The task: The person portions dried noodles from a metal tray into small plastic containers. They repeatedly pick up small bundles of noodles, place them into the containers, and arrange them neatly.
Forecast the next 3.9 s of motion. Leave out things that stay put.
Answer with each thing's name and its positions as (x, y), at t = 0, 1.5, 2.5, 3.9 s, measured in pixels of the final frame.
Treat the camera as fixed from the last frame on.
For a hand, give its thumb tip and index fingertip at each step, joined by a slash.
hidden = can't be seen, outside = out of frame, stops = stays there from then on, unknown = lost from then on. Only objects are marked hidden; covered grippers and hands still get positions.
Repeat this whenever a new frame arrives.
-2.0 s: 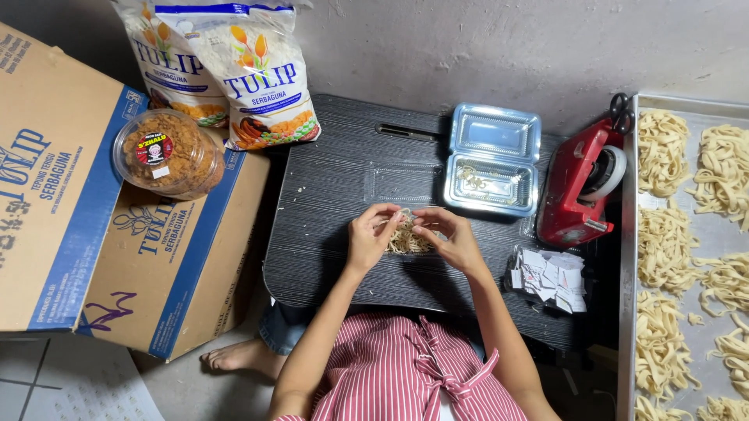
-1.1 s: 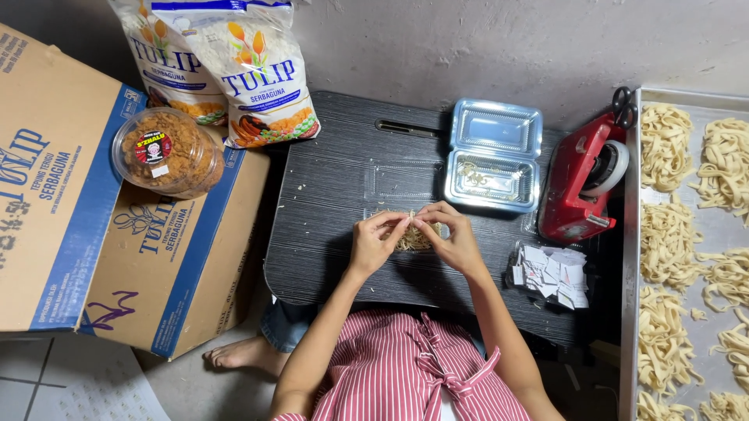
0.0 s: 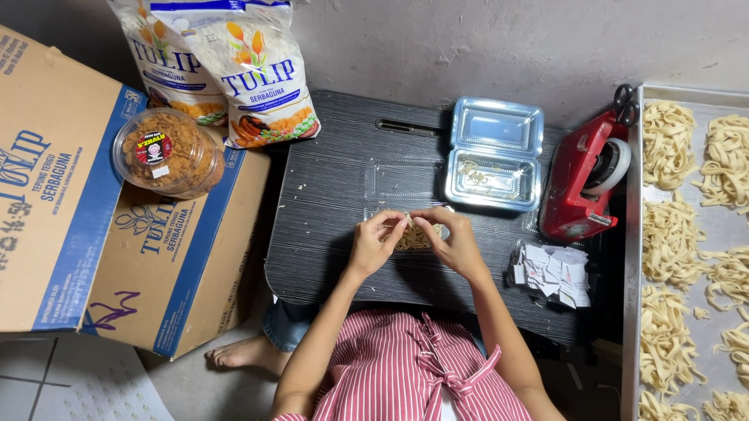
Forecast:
right hand: (413, 219)/(408, 215) (413, 230)/(414, 220) (410, 231)/(414, 226) (418, 228)/(419, 230)

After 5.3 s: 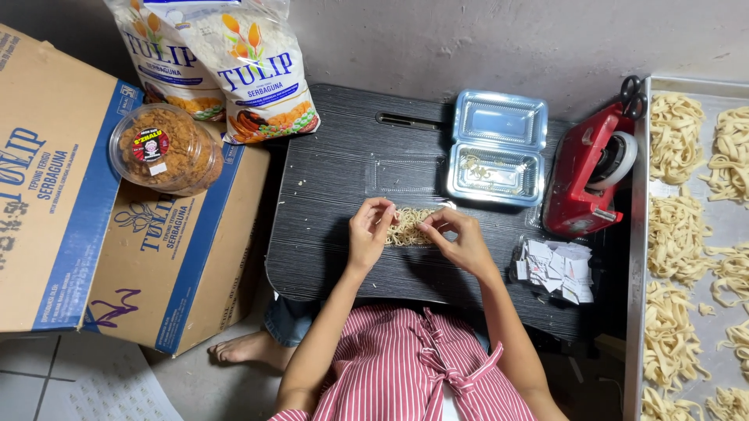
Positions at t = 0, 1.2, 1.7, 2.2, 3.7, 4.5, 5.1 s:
left hand: (392, 208)/(391, 205) (408, 219)/(402, 212) (395, 230)/(389, 229) (400, 220)/(393, 200) (477, 195)/(475, 171) (404, 204)/(395, 168) (398, 212)/(394, 188)
right hand: (420, 228)/(423, 224) (413, 231)/(413, 218) (435, 235)/(431, 232) (431, 226)/(423, 222) (516, 194)/(501, 177) (461, 194)/(466, 185) (468, 182)/(470, 178)

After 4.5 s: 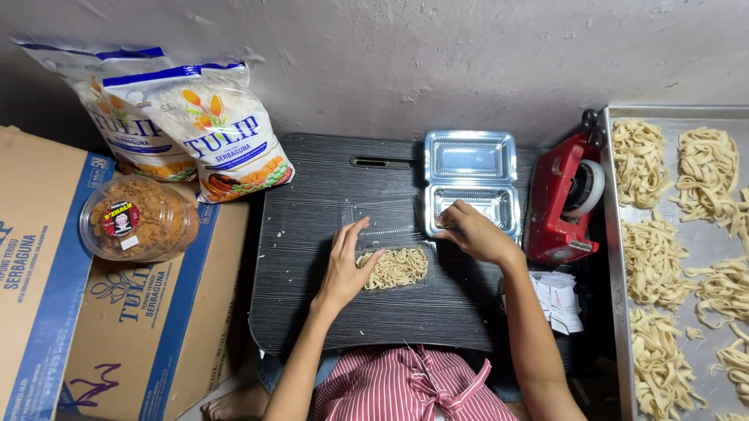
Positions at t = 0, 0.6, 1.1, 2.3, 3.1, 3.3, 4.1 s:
left hand: (381, 253)/(368, 219) (376, 263)/(369, 239) (391, 268)/(394, 257) (436, 249)/(437, 222) (365, 262)/(356, 247) (369, 256)/(362, 244) (361, 248)/(357, 244)
right hand: (437, 237)/(442, 226) (441, 229)/(443, 224) (397, 269)/(393, 260) (441, 246)/(441, 220) (437, 254)/(439, 226) (438, 251)/(438, 233) (425, 250)/(424, 241)

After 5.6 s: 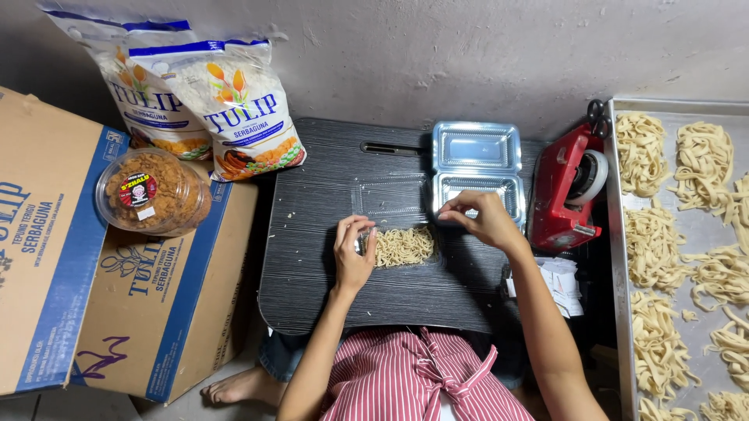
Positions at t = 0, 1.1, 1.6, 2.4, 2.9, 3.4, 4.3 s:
left hand: (373, 231)/(372, 228) (362, 226)/(360, 227) (362, 224)/(360, 226) (405, 277)/(401, 256) (412, 284)/(397, 255) (504, 246)/(496, 215) outside
right hand: (438, 218)/(439, 213) (423, 236)/(415, 227) (447, 228)/(447, 216) (415, 263)/(408, 252) (408, 269)/(404, 258) (733, 153)/(740, 156) outside

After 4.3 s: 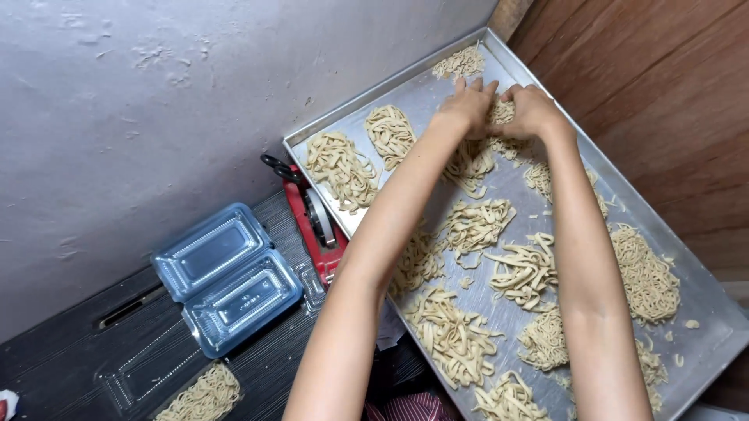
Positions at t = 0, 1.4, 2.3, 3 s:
small bundle of thin dried noodles: (502, 113) (530, 97) (146, 363) outside
left hand: (495, 136)/(496, 81) (506, 82)/(526, 93) (169, 298)/(200, 289) (135, 389)/(135, 370)
right hand: (485, 135)/(504, 100) (530, 107)/(526, 88) (177, 354)/(171, 329) (150, 385)/(137, 381)

